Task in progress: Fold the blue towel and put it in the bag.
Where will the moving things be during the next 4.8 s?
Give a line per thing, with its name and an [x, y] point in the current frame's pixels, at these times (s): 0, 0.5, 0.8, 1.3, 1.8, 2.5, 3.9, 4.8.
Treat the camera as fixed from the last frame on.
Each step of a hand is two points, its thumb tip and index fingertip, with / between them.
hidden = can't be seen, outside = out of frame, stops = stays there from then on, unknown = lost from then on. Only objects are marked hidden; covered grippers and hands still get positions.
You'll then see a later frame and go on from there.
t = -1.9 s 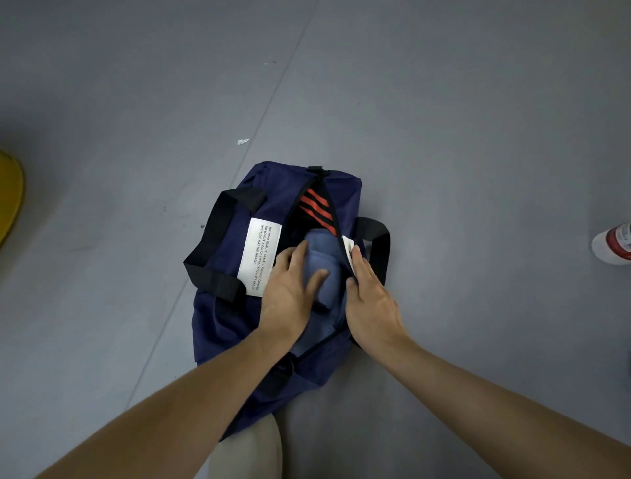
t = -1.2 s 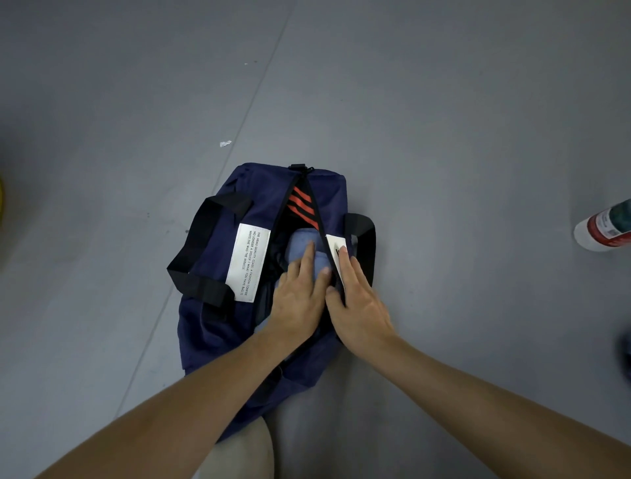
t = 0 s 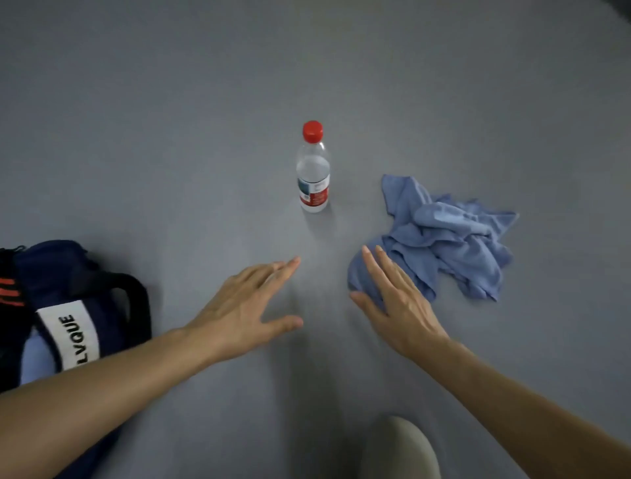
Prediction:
blue towel: [385, 272] [392, 274] [358, 279] [154, 313] hidden outside [0, 416] outside
left hand: [299, 317]/[295, 253] [374, 277]/[377, 269] [340, 251]/[343, 257] unknown
right hand: [354, 292]/[365, 247] [403, 297]/[405, 288] [381, 271]/[382, 275] [268, 179]/[266, 196] unknown

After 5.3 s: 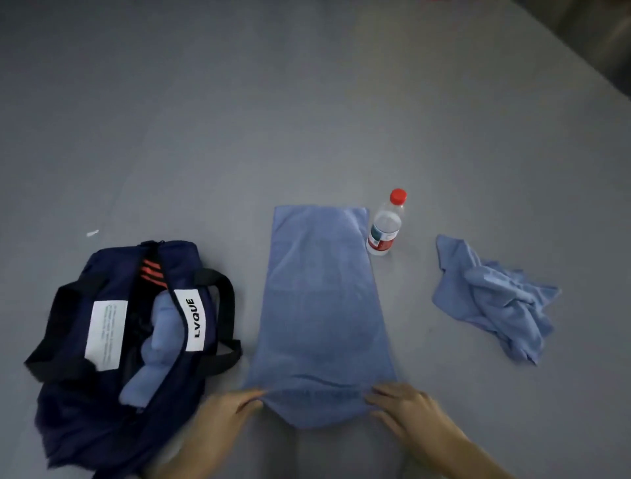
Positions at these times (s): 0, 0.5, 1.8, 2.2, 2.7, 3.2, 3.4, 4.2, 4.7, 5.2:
blue towel: [320, 316] [319, 344] [317, 303] [314, 304] [317, 368] [320, 395] [319, 395] [326, 374] [321, 362] [321, 344]
left hand: [264, 401]/[269, 398] [252, 436]/[276, 445] [277, 215]/[280, 214] [259, 214]/[265, 212] [244, 300]/[250, 298] [262, 469]/[259, 471] [280, 449]/[277, 436] [298, 321]/[290, 293] [276, 300]/[281, 288] [263, 280]/[263, 278]
right hand: [376, 400]/[369, 404] [373, 440]/[376, 448] [321, 225]/[320, 205] [325, 210]/[331, 211] [377, 300]/[372, 295] [408, 469]/[393, 458] [365, 442]/[370, 434] [347, 336]/[351, 305] [367, 304]/[361, 291] [377, 282]/[374, 281]

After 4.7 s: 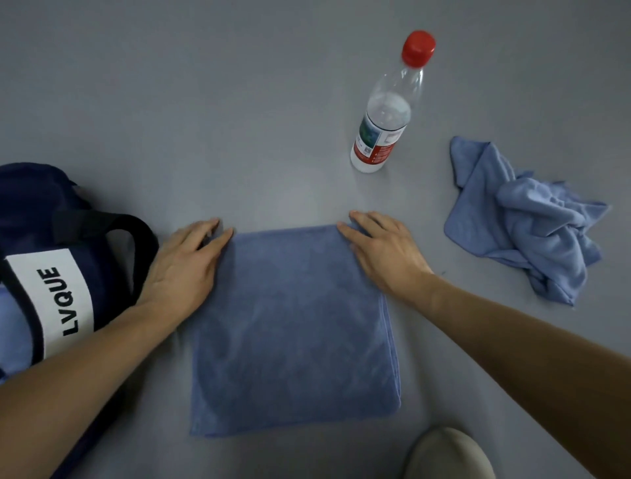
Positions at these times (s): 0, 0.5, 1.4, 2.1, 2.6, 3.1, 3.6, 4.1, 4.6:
blue towel: [294, 331] [292, 308] [293, 346] [300, 337] [300, 306] [288, 335] [296, 330] [301, 326] [291, 291]
left hand: [218, 251]/[226, 231] [194, 221]/[193, 219] [232, 394]/[231, 363] [253, 320]/[250, 287] [223, 273]/[224, 267] [202, 345]/[200, 331] [283, 312]/[248, 286] [312, 311]/[308, 267] [277, 302]/[288, 293]
right hand: [355, 244]/[346, 227] [369, 212]/[365, 211] [345, 390]/[351, 374] [353, 317]/[349, 282] [382, 273]/[375, 269] [367, 355]/[373, 352] [347, 356]/[321, 325] [336, 392]/[312, 362] [313, 324]/[333, 337]

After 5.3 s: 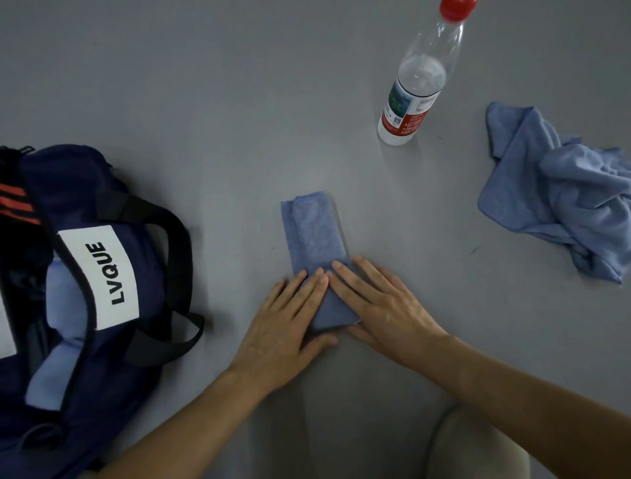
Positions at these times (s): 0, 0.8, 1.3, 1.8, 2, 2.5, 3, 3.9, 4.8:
blue towel: [318, 260] [320, 264] [313, 258] [213, 174] [3, 118] outside [18, 308] [76, 290] [47, 288]
left hand: [335, 328]/[322, 276] [315, 266]/[300, 290] [268, 281]/[272, 267] [201, 154]/[178, 138] outside outside outside [37, 288]/outside [495, 233]/[493, 154]
right hand: [340, 319]/[335, 274] [332, 275]/[340, 244] [329, 288]/[326, 251] [196, 184]/[213, 168] outside outside [67, 295]/[33, 243] [107, 295]/[54, 233] [534, 214]/[568, 158]

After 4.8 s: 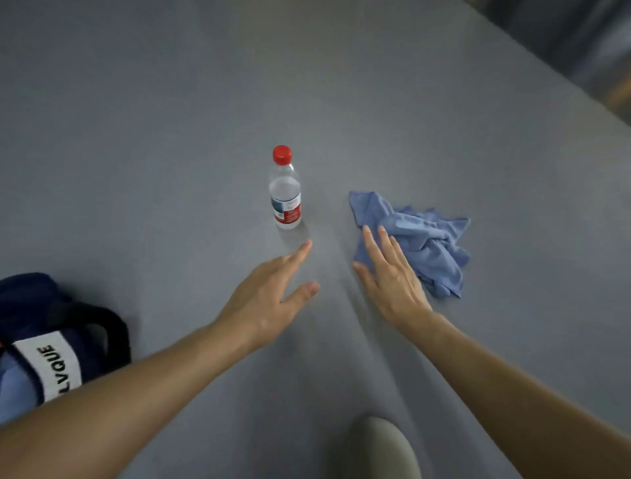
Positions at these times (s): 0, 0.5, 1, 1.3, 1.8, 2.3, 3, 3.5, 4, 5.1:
blue towel: [414, 240] [404, 244] [376, 273] [224, 302] [280, 236] [140, 402] [97, 368] [120, 347] outside [232, 337]
blue towel: hidden hidden hidden [287, 360] [255, 375] stops
left hand: [315, 281]/[307, 236] [323, 299]/[314, 269] [218, 300]/[223, 261] [6, 360]/[26, 265] outside outside unknown
right hand: [356, 264]/[367, 227] [373, 288]/[374, 276] [315, 263]/[312, 266] [222, 201]/[205, 199] [165, 177]/[127, 184] outside outside [210, 254]/[240, 269] unknown

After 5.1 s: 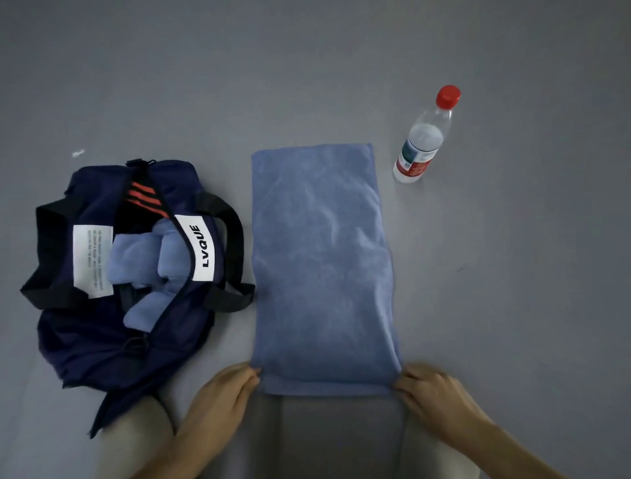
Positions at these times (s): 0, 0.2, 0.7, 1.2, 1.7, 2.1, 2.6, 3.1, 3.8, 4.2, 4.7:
blue towel: [323, 269] [323, 256] [319, 208] [314, 198] [316, 203] [316, 238] [326, 263] [330, 249] [338, 285] [340, 265] [338, 265]
blue towel: [350, 308] [350, 308] [350, 308] [350, 308] [391, 302] [461, 274] [465, 258] stops
left hand: [256, 378]/[262, 372] [246, 343]/[250, 346] [238, 162]/[245, 171] [288, 199]/[290, 179] [312, 236]/[304, 210] [313, 272]/[305, 244] [304, 333]/[295, 298] [285, 310]/[289, 283] [270, 330]/[271, 326] [277, 239]/[278, 233] [321, 269]/[306, 239]
right hand: [397, 392]/[390, 384] [400, 358]/[400, 361] [387, 161]/[391, 173] [351, 202]/[350, 179] [374, 327]/[370, 291] [434, 272]/[447, 242] [364, 358]/[363, 317] [389, 312]/[382, 291] [410, 340]/[416, 350] [406, 238]/[406, 243] [370, 280]/[372, 250]

